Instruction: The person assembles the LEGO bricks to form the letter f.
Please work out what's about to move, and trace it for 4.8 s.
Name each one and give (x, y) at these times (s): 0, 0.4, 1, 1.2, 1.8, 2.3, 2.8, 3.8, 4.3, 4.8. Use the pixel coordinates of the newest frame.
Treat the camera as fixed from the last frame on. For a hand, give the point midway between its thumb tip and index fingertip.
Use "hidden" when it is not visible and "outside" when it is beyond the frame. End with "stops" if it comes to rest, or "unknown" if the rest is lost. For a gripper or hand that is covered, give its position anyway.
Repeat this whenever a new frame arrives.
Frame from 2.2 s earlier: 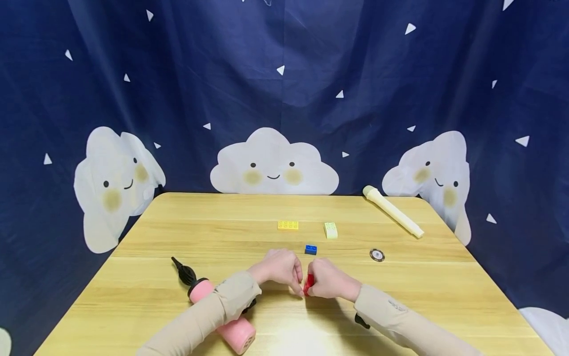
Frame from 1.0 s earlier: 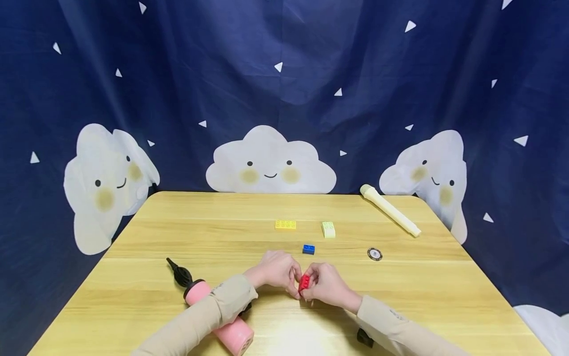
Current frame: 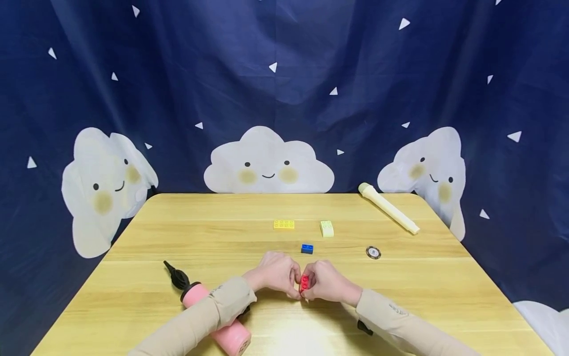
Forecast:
left hand: (298, 293) (300, 292) (298, 295) (295, 297) (299, 291) (299, 290) (300, 291) (289, 249) (281, 225) (278, 228)

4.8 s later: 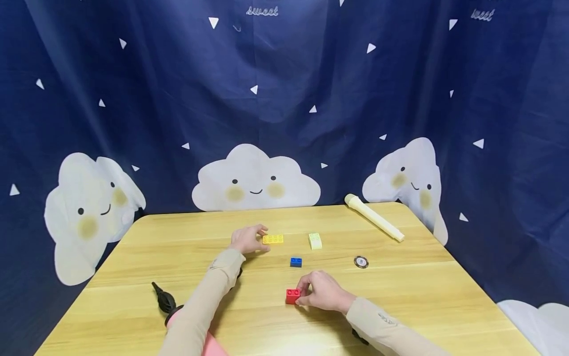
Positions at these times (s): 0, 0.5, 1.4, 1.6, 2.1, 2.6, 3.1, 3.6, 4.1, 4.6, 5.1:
red LEGO brick: (293, 300) (292, 300) (293, 306) (293, 304) (294, 304) (293, 311) (295, 310) (295, 312) (295, 313) stops
red LEGO brick: (293, 294) (293, 294) (295, 299) (295, 299) (295, 297) (294, 306) (294, 306) (295, 307) hidden hidden hidden
yellow LEGO plate: (273, 238) (269, 241) (281, 265) (280, 273) (283, 285) (297, 297) (297, 296) (299, 298) stops
left hand: (267, 241) (261, 240) (271, 262) (271, 269) (274, 280) (288, 294) (289, 298) (290, 302) (290, 304) stops

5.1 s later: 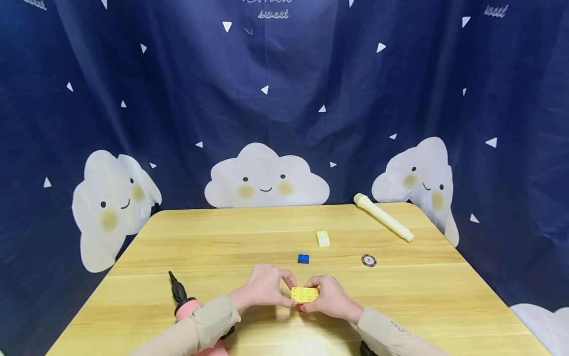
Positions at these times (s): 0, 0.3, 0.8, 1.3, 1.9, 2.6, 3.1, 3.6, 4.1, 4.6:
blue LEGO brick: (303, 258) (303, 258) (303, 258) (302, 261) (303, 263) (306, 280) (302, 288) stops
right hand: (300, 306) (309, 307) (312, 260) (308, 270) (302, 268) (304, 287) (301, 298) stops

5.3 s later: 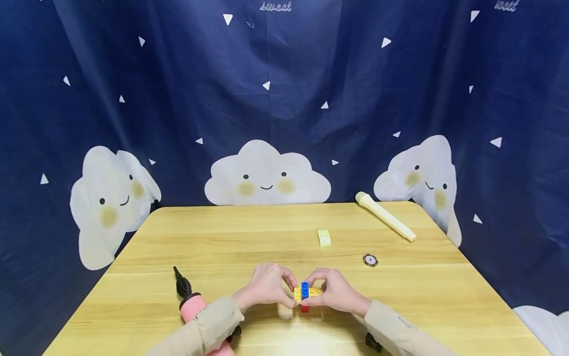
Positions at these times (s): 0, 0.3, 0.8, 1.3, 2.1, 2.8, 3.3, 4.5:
left hand: (295, 300) (296, 299) (294, 299) (299, 294) (304, 293) (304, 294) (302, 297) (300, 297)
right hand: (302, 300) (303, 302) (307, 301) (313, 300) (313, 299) (328, 275) (326, 242) (319, 238)

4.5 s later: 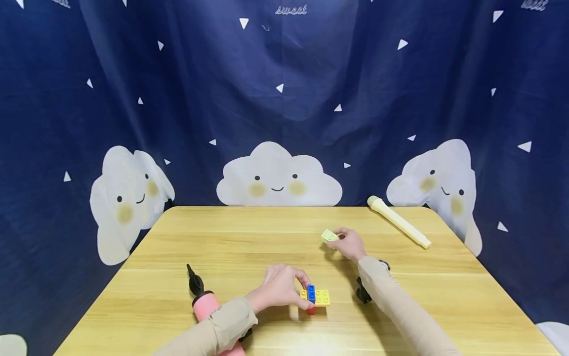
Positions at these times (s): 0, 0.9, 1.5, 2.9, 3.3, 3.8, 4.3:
red LEGO brick: (310, 312) (306, 301) (306, 300) (306, 300) (305, 300) (305, 298) (306, 294)
red LEGO brick: (311, 310) (307, 297) (307, 296) (307, 296) (306, 296) (306, 294) (307, 287)
yellow LEGO plate: (317, 298) (312, 286) (312, 288) (310, 289) (310, 289) (310, 287) (311, 279)
blue LEGO brick: (311, 294) (306, 282) (306, 284) (307, 288) (307, 288) (306, 286) (307, 276)
pale green LEGO brick: (330, 236) (313, 258) (314, 274) (314, 277) (313, 276) (312, 276) (314, 266)
left hand: (310, 301) (305, 289) (305, 289) (301, 290) (301, 290) (300, 286) (301, 279)
right hand: (330, 241) (311, 264) (312, 279) (311, 283) (310, 283) (317, 289) (320, 283)

